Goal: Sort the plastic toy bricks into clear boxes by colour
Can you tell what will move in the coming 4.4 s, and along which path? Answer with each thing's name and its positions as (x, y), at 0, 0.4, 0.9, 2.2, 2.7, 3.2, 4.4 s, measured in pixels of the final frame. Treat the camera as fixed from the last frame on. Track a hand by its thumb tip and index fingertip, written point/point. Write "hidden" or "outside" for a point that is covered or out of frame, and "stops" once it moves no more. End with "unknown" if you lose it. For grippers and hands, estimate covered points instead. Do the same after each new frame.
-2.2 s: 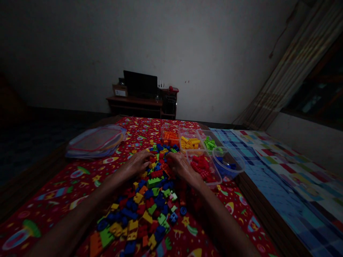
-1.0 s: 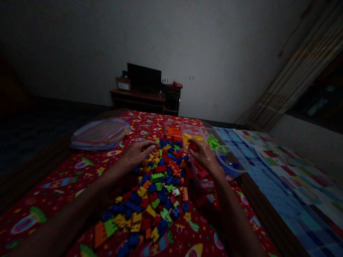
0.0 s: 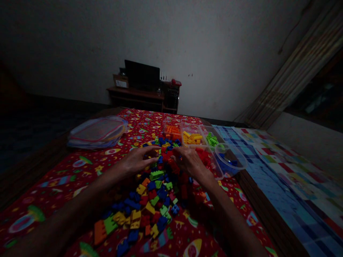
bunch of red toy bricks: (167, 156) (201, 150) hidden hidden hidden hidden hidden
bunch of orange toy bricks: (174, 166) (174, 166) (172, 165) (186, 129) hidden hidden hidden
red toy brick: hidden hidden hidden (166, 158) (165, 157) (164, 157) (196, 145)
left hand: (160, 160)/(162, 150) (147, 151)/(147, 148) (136, 164)/(139, 156) (142, 160)/(145, 145) (139, 152)/(143, 143) (150, 154)/(152, 145) (145, 146)/(146, 142)
right hand: (174, 158)/(172, 155) (196, 147)/(197, 148) (173, 167)/(170, 163) (184, 129)/(184, 130) (166, 143)/(163, 141) (165, 160)/(162, 157) (193, 151)/(200, 155)

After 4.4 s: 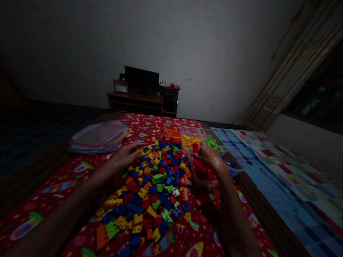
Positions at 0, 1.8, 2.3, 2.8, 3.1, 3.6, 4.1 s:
left hand: (146, 150)/(147, 146) (165, 139)/(164, 141) (166, 152)/(167, 149) unknown
right hand: (193, 154)/(200, 158) (172, 149)/(171, 149) (173, 151)/(169, 154) (163, 151)/(163, 150) (169, 155)/(163, 153) (170, 155)/(164, 153) (156, 164)/(157, 160)

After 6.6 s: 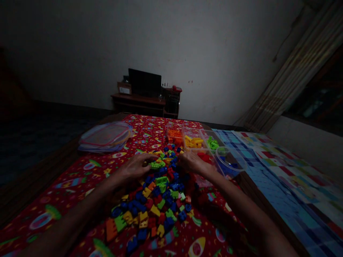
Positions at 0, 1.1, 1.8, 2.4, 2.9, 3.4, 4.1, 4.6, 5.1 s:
long green toy brick: (157, 165) (185, 143) hidden hidden hidden hidden hidden hidden hidden
bunch of green toy bricks: hidden hidden hidden (162, 182) (162, 182) (163, 172) (171, 162) (213, 144) hidden
left hand: (149, 166)/(158, 159) (152, 155)/(154, 150) (146, 153)/(148, 151) (153, 170)/(160, 168) (155, 166)/(156, 163) (163, 174)/(165, 167) (159, 158)/(158, 147) (152, 153)/(154, 148) (148, 157)/(148, 155)
right hand: (180, 162)/(181, 163) (189, 149)/(188, 146) (196, 137)/(194, 139) (179, 164)/(172, 164) (175, 162)/(166, 161) (179, 160)/(174, 161) (173, 168)/(168, 154) (208, 136)/(210, 130) unknown

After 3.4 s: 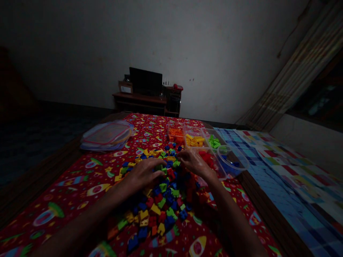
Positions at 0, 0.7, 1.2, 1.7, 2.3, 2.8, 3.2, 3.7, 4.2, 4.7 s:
bunch of green toy bricks: (163, 171) (172, 161) (215, 143) hidden hidden hidden hidden hidden hidden hidden
blue toy brick: hidden hidden hidden hidden hidden (147, 161) (157, 157) (178, 150) (228, 151) hidden
left hand: (163, 173)/(166, 166) (160, 157)/(158, 146) (152, 152)/(154, 147) (148, 156)/(149, 154) (145, 155)/(146, 155) stops
right hand: (179, 159)/(174, 160) (174, 167)/(168, 153) (209, 135)/(211, 129) unknown

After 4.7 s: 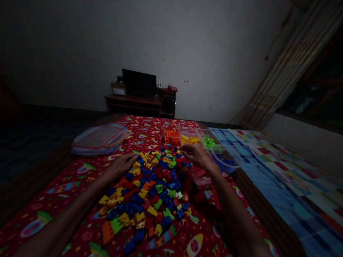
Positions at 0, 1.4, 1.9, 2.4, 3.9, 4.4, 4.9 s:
yellow toy brick: hidden hidden hidden hidden (160, 159) (156, 160) (186, 140)
left hand: (139, 157)/(142, 158) (136, 151)/(137, 151) (136, 158)/(137, 160) (141, 162)/(143, 160) (141, 159)/(140, 160) (151, 161)/(147, 165) (150, 163)/(151, 155)
right hand: (184, 151)/(179, 151) (197, 143)/(195, 142) (209, 143)/(207, 141) (169, 164)/(164, 162) (163, 161)/(157, 158) (154, 165)/(153, 157) (185, 136)/(186, 131)

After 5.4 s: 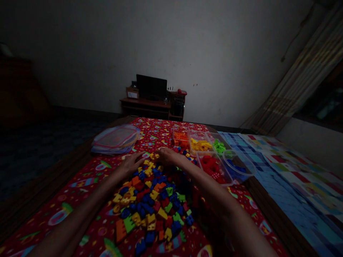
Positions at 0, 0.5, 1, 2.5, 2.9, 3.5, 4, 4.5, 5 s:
pile of mixed-colour toy bricks: (156, 198) (156, 198) (156, 198) (156, 198) (156, 198) (163, 184) stops
bunch of yellow toy bricks: (156, 156) (153, 155) (170, 158) hidden hidden hidden hidden hidden hidden
left hand: (147, 158)/(146, 155) (147, 163)/(151, 157) (145, 162)/(149, 157) (148, 160)/(149, 161) (140, 158)/(142, 157) (132, 249)/(137, 204) (166, 182)/(166, 162) (130, 192)/(129, 171) (162, 169)/(161, 154)
right hand: (158, 159)/(156, 158) (157, 160)/(150, 157) (173, 161)/(168, 157) unknown

